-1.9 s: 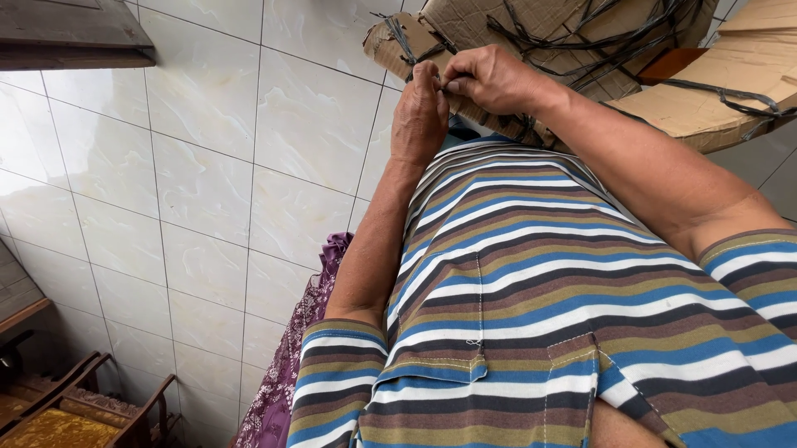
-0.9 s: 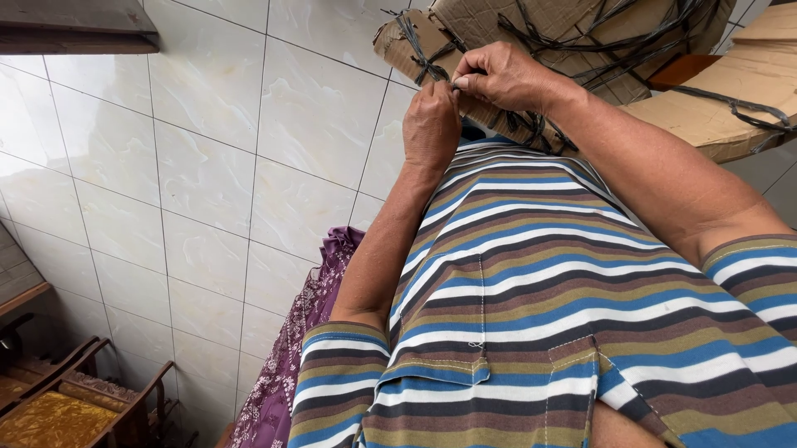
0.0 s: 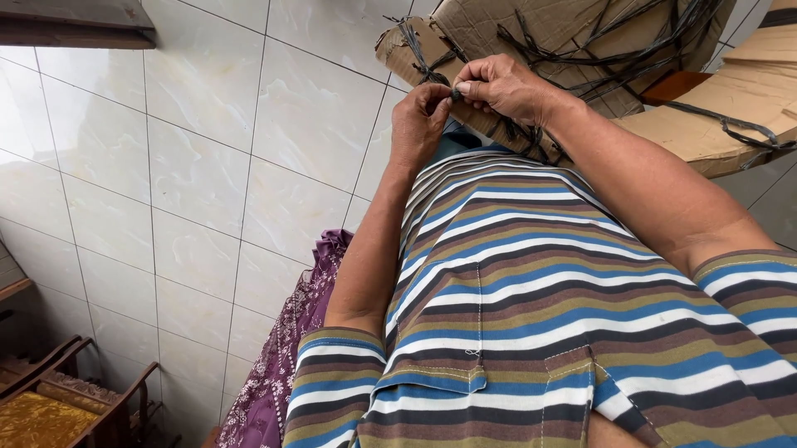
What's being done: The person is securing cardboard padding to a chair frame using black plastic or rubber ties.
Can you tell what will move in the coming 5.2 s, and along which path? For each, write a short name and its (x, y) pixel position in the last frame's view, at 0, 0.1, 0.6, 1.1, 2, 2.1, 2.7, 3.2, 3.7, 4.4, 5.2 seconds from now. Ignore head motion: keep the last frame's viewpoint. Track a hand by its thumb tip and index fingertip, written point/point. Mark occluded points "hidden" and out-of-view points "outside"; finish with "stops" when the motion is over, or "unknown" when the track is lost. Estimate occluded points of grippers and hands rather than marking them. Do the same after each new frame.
black plastic tie: (455, 93) (456, 93) (456, 97) (458, 92) (458, 91) (458, 91) (459, 94) (453, 77) stops
left hand: (449, 102)/(452, 97) (450, 99)/(453, 96) (452, 100)/(452, 100) (451, 97)/(454, 92) (458, 101)/(455, 101) (454, 101)/(453, 101) (448, 114)/(448, 113) (415, 135)/(413, 137) (508, 98)/(504, 102) (519, 63)/(508, 76) (502, 68)/(502, 69)
right hand: (456, 88)/(456, 97) (456, 88)/(456, 98) (457, 93)/(457, 102) (460, 86)/(460, 96) (460, 83)/(464, 93) (458, 78)/(464, 90) (469, 66)/(482, 80) (582, 37)/(574, 32) (599, 116)/(601, 111) (587, 128)/(579, 129) (679, 43)/(685, 36)

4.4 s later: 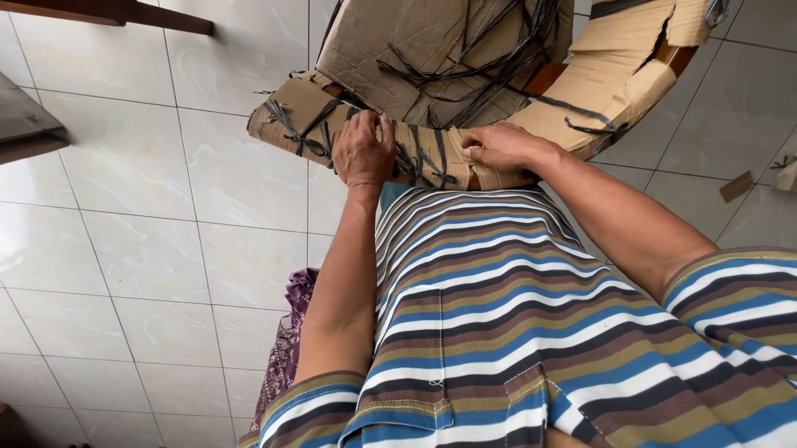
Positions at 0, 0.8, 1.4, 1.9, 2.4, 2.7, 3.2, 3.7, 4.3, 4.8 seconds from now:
black plastic tie: hidden (535, 48) (519, 62) (545, 19) (436, 142) (459, 137) (547, 96) (605, 77) (555, 68) (563, 64)
left hand: (382, 116)/(377, 128) (368, 125)/(369, 125) (369, 126)/(369, 127) (371, 124)/(370, 126) (428, 158)/(433, 130) (449, 158)/(443, 133) (503, 114)/(497, 129) (548, 107)/(546, 111) (507, 134)/(505, 154) (549, 163)/(556, 166)
right hand: (464, 152)/(462, 151) (537, 46)/(543, 37) (541, 26)/(544, 20) outside (447, 146)/(433, 135) (475, 142)/(464, 127) (596, 92)/(578, 94) (642, 47)/outside outside/(615, 0) unknown

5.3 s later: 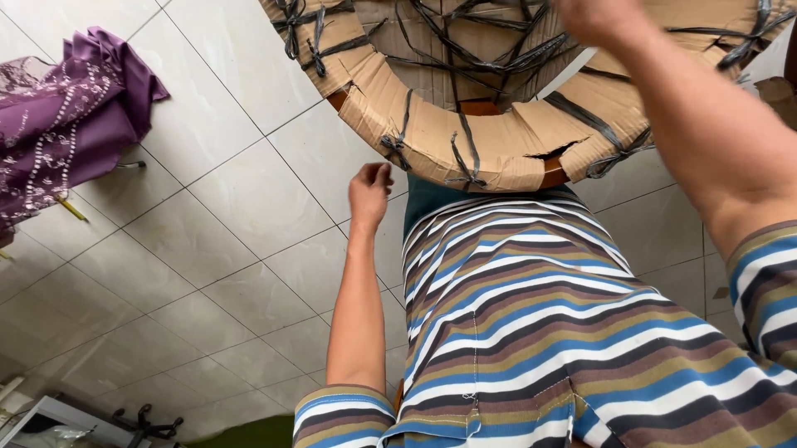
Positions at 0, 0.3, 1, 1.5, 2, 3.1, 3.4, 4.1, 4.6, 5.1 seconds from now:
black plastic tie: (528, 35) (450, 70) (451, 98) (392, 177) (422, 157) (412, 161) (417, 161) (427, 155) stops
left hand: (386, 165)/(389, 167) (404, 160)/(407, 162) (408, 152)/(415, 163) (383, 195)/(386, 214) (411, 180)/(419, 163) (399, 143)/(414, 155) (404, 149)/(402, 143) (426, 169)/(425, 174) (423, 165)/(422, 166) (416, 189)/(414, 198)
right hand: (537, 4)/(537, 16) (458, 83)/(451, 93) (450, 93)/(451, 104) (482, 58)/(501, 65) (442, 129)/(456, 130) (418, 176)/(419, 167) (428, 172)/(435, 165) (428, 156)/(433, 149) (425, 155)/(433, 156) (450, 123)/(459, 117)

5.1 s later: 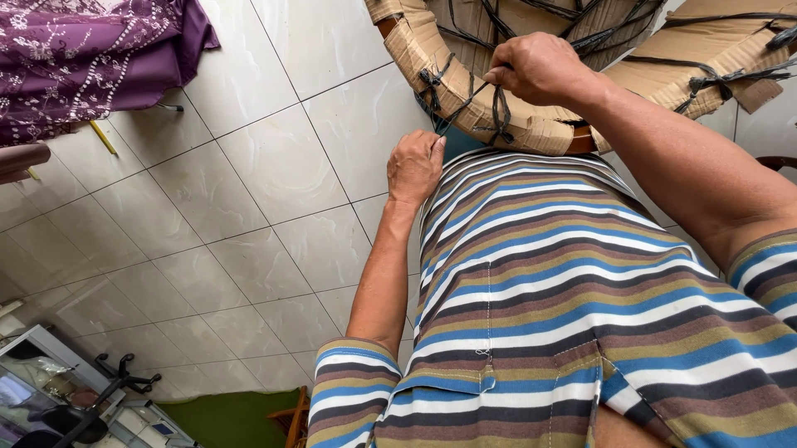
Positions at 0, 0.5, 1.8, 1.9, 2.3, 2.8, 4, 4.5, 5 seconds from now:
black plastic tie: (458, 111) (464, 96) (440, 93) (441, 93) (451, 98) (456, 97) stops
left hand: (441, 139)/(437, 149) (469, 102)/(469, 94) (448, 108)/(429, 81) (447, 107)/(429, 83) (444, 103)/(447, 101) (452, 104)/(448, 96) (444, 111)/(444, 113) (440, 118)/(442, 118) (444, 17)/(438, 26)
right hand: (486, 77)/(495, 75) (469, 84)/(481, 86) (452, 94)/(448, 92) (452, 98)/(449, 96) (457, 93)/(458, 101) (453, 88)/(462, 102) (461, 80)/(475, 91) (466, 77)/(481, 90) (525, 25)/(522, 39)

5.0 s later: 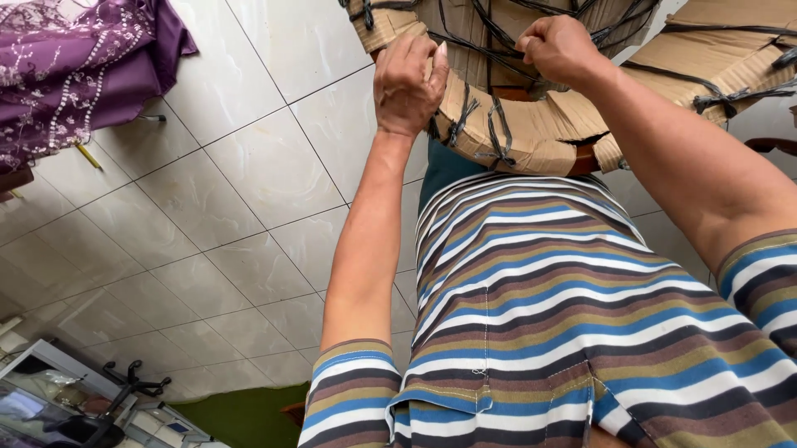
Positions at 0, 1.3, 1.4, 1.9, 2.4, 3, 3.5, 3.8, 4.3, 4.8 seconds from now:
black plastic tie: hidden outside outside outside outside (463, 60) (532, 3) (495, 29) (514, 36) (471, 32)
left hand: (440, 48)/(434, 57) (434, 31)/(425, 48) (437, 35)/(427, 49) (485, 3)/(492, 23) (524, 52)/(530, 69) (469, 51)/(487, 56) (422, 139)/(444, 156) (396, 185)/(404, 193) (393, 174)/(404, 178) (384, 189)/(394, 192)
right hand: (522, 41)/(518, 56) outside/(532, 3) outside outside (550, 24)/(531, 7) (502, 81)/(485, 92) (543, 11)/(534, 7) (509, 30)/(503, 32) (530, 39)/(526, 40) (482, 28)/(474, 33)

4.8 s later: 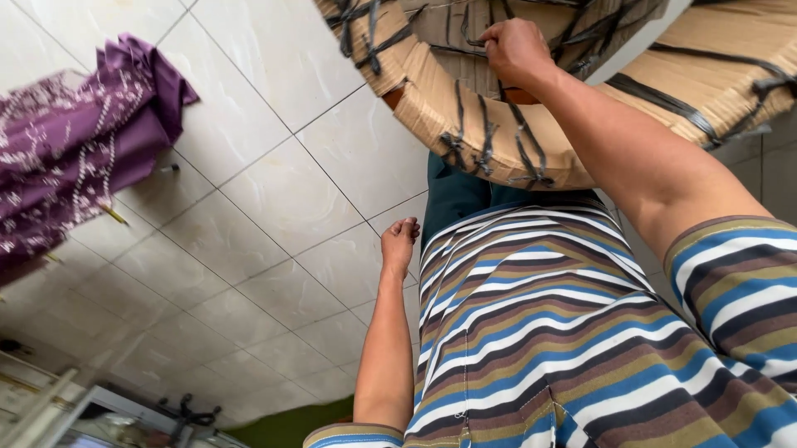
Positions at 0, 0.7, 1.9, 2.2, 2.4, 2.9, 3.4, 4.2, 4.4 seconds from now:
black plastic tie: (478, 44) (430, 94) (414, 92) (397, 111) (433, 79) (411, 113) (386, 117) (429, 81) (402, 96)
left hand: (409, 220)/(418, 220) (424, 102)/(425, 93) (389, 122)/(391, 125) (386, 151)/(389, 163) (396, 124)/(410, 129) (429, 107)/(430, 108) (419, 109)/(425, 98) (409, 103)/(407, 121) (405, 98)/(411, 115)
right hand: (490, 38)/(481, 43) (418, 72)/(435, 70) (477, 28)/(496, 32) (493, 30)/(508, 42) (482, 51)/(493, 62) (413, 122)/(436, 141) (416, 79)/(428, 96) (462, 43)/(461, 29) (413, 101)/(411, 79)

